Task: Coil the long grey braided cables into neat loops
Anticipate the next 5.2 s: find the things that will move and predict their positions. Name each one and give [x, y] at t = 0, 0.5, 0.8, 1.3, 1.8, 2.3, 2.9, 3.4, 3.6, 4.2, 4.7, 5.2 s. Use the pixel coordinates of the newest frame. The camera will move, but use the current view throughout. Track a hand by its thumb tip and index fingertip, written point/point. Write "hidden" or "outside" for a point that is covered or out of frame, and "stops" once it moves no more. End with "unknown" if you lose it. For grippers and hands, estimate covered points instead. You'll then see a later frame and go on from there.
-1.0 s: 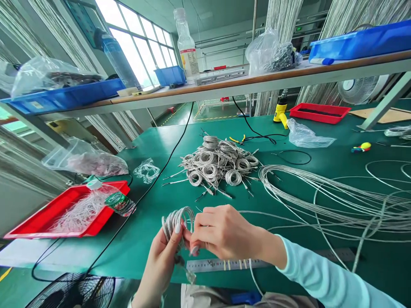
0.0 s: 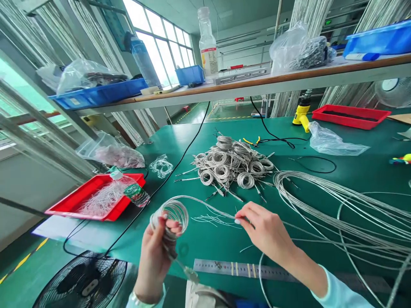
grey braided cable: [171, 220] [203, 225] [213, 234] [176, 219] [200, 223] [218, 242] [189, 232] [199, 229] [203, 232] [204, 235] [191, 221] [210, 238]
left hand: [164, 219]/[165, 217] [212, 234]/[211, 243] [210, 232]/[215, 244] [165, 220]/[165, 217] [211, 229]/[210, 232] [215, 237]/[218, 251] [181, 226]/[183, 228] [208, 234]/[205, 240] [211, 239]/[212, 251] [199, 237]/[200, 241] [198, 225]/[196, 223] [214, 239]/[214, 250]
right hand: [239, 216]/[238, 221] [211, 237]/[217, 236] [210, 221]/[213, 212] [239, 208]/[239, 209] [212, 252]/[219, 248] [214, 230]/[221, 227] [243, 220]/[242, 222] [208, 244]/[217, 245] [206, 237]/[217, 226] [220, 227]/[217, 214] [228, 226]/[233, 234] [212, 235]/[207, 235]

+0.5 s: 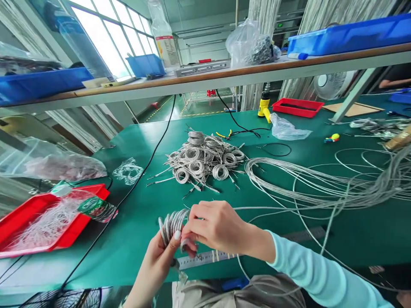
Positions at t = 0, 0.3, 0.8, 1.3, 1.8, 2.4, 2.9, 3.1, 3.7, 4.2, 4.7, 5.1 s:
grey braided cable: [174, 228] [184, 234] [143, 228] [172, 226] [191, 241] [161, 238] [172, 232] [175, 235] [176, 238] [161, 226] [183, 238] [192, 239]
left hand: [184, 234]/[186, 243] [180, 232]/[189, 243] [127, 233]/[129, 229] [184, 230]/[185, 232] [187, 236]/[192, 249] [149, 235]/[154, 236] [181, 235]/[181, 242] [184, 239]/[188, 250] [169, 240]/[172, 244] [169, 228]/[169, 227] [186, 238]/[188, 250] [180, 239]/[185, 243]
right hand: [181, 237]/[190, 234] [180, 221]/[185, 212] [212, 202]/[212, 203] [185, 251]/[193, 246] [184, 230]/[193, 225] [217, 213]/[216, 215] [181, 245]/[191, 244] [178, 239]/[190, 225] [193, 225]/[189, 213] [201, 222]/[208, 228] [184, 235]/[178, 236] [185, 226]/[182, 224]

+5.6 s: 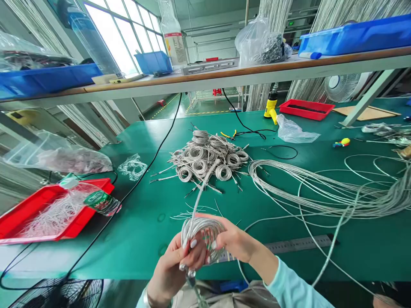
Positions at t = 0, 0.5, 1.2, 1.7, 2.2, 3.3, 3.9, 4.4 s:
grey braided cable: [202, 237] [206, 241] [203, 251] [213, 241] [209, 256] [159, 245] [176, 237] [185, 235]
thin twist tie: hidden hidden hidden hidden hidden [222, 207] [192, 226] [193, 219]
left hand: [189, 244]/[194, 251] [192, 232]/[194, 243] [188, 264]/[193, 271] [210, 237]/[206, 258] [202, 242]/[209, 272] [144, 244]/[152, 247] [162, 232]/[170, 244] [172, 228]/[179, 243]
right hand: [214, 246]/[197, 220] [202, 245]/[204, 241] [207, 255]/[208, 245] [211, 216]/[220, 229] [205, 232]/[211, 240] [228, 208]/[227, 211] [202, 231]/[195, 224] [194, 218]/[192, 212]

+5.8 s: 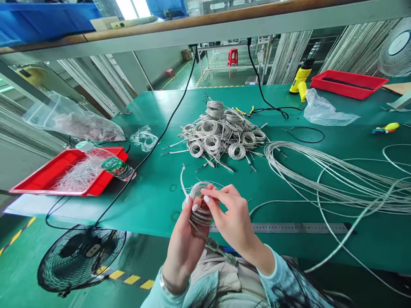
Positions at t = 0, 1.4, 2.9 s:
thin twist tie: [202, 198] [204, 209] [217, 212]
left hand: [190, 196]/[197, 202] [187, 196]/[202, 193] unknown
right hand: [208, 197]/[200, 190] [199, 222]/[203, 202] [217, 215]/[216, 220]

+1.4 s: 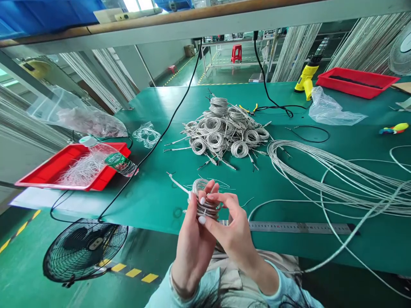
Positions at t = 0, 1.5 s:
thin twist tie: [207, 206] [221, 209]
right hand: [202, 219]/[206, 199] [221, 213]/[220, 217]

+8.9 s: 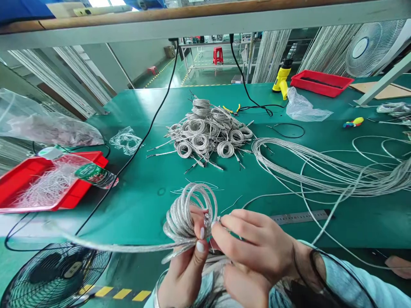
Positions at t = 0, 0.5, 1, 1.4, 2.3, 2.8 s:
thin twist tie: [212, 222] [211, 227] [210, 225] [212, 230] [215, 229] [217, 231]
left hand: [202, 237]/[210, 229] [207, 241]/[216, 242] unknown
right hand: [224, 252]/[214, 249] [218, 225]/[227, 227] [220, 246]/[219, 256] [214, 227]/[230, 220] [227, 242]/[225, 250] [218, 236]/[227, 223]

